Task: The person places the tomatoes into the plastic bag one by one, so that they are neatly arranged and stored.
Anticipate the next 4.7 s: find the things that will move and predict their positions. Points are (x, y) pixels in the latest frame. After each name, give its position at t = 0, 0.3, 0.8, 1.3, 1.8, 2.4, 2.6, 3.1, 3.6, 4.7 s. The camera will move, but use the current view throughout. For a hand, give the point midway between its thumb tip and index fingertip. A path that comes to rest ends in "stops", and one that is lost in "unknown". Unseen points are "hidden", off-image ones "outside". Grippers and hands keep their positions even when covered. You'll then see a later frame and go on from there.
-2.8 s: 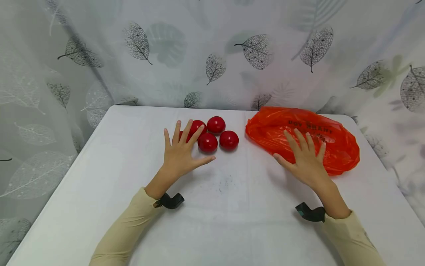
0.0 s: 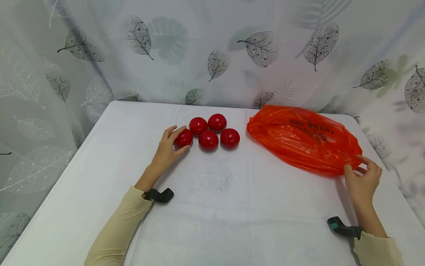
red tomato: (184, 138) (184, 139) (184, 136) (188, 132) (200, 130) (219, 126) (226, 124) (237, 124) (246, 124) (267, 125)
left hand: (189, 138) (189, 139) (189, 136) (194, 132) (206, 131) (225, 128) (231, 126) (241, 125) (252, 126) (274, 125)

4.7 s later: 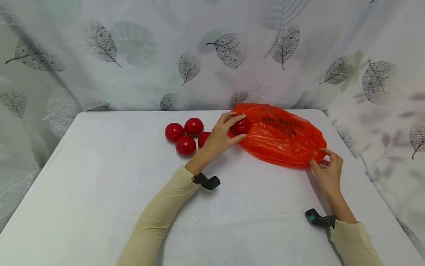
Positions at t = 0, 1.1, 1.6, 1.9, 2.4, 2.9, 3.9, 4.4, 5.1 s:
red tomato: (240, 126) (261, 123) (260, 122) (257, 122) (256, 126) stops
left hand: (247, 125) (267, 124) (268, 121) (264, 121) (264, 126) (265, 128) (259, 129) (256, 129) (245, 131)

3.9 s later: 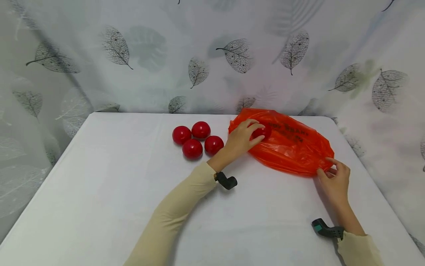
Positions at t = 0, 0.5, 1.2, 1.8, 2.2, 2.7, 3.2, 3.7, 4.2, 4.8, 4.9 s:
red tomato: (193, 149) (193, 149) (193, 149) (193, 149) (193, 149) (193, 149) (193, 147) (193, 148) (196, 143) (209, 132) (212, 132)
left hand: (266, 133) (263, 134) (251, 135) (232, 135) (216, 136) (201, 141) (201, 146) (200, 147) (202, 142) (215, 131) (218, 131)

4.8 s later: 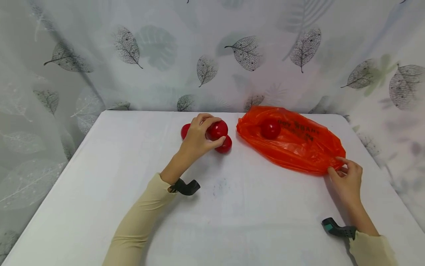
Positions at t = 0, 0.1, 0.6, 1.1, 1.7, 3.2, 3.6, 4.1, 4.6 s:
red tomato: (217, 130) (220, 130) (239, 134) (252, 132) (259, 131) (261, 138) stops
left hand: (223, 129) (226, 129) (245, 132) (259, 132) (266, 131) (268, 136) (268, 136) (269, 134) (267, 132)

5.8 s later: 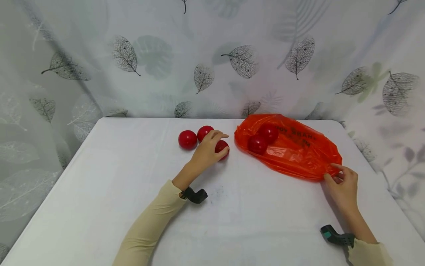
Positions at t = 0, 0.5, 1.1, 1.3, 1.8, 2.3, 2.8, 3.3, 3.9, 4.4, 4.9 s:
red tomato: (220, 150) (219, 150) (225, 149) (230, 146) (250, 141) (269, 139) (282, 142) (291, 140) (294, 138) (296, 141) (295, 142)
left hand: (230, 144) (227, 147) (233, 149) (238, 146) (258, 140) (277, 141) (291, 143) (299, 142) (302, 137) (303, 141) (302, 142)

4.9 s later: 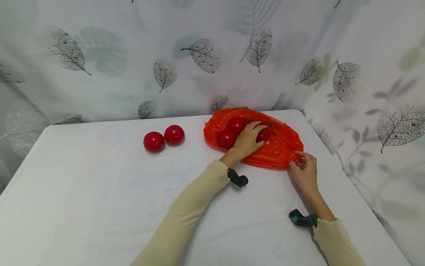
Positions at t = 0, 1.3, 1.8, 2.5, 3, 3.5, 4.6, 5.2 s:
left hand: (268, 134) (254, 138) (242, 137) (212, 134) (190, 133) (171, 136) (160, 140) (163, 139)

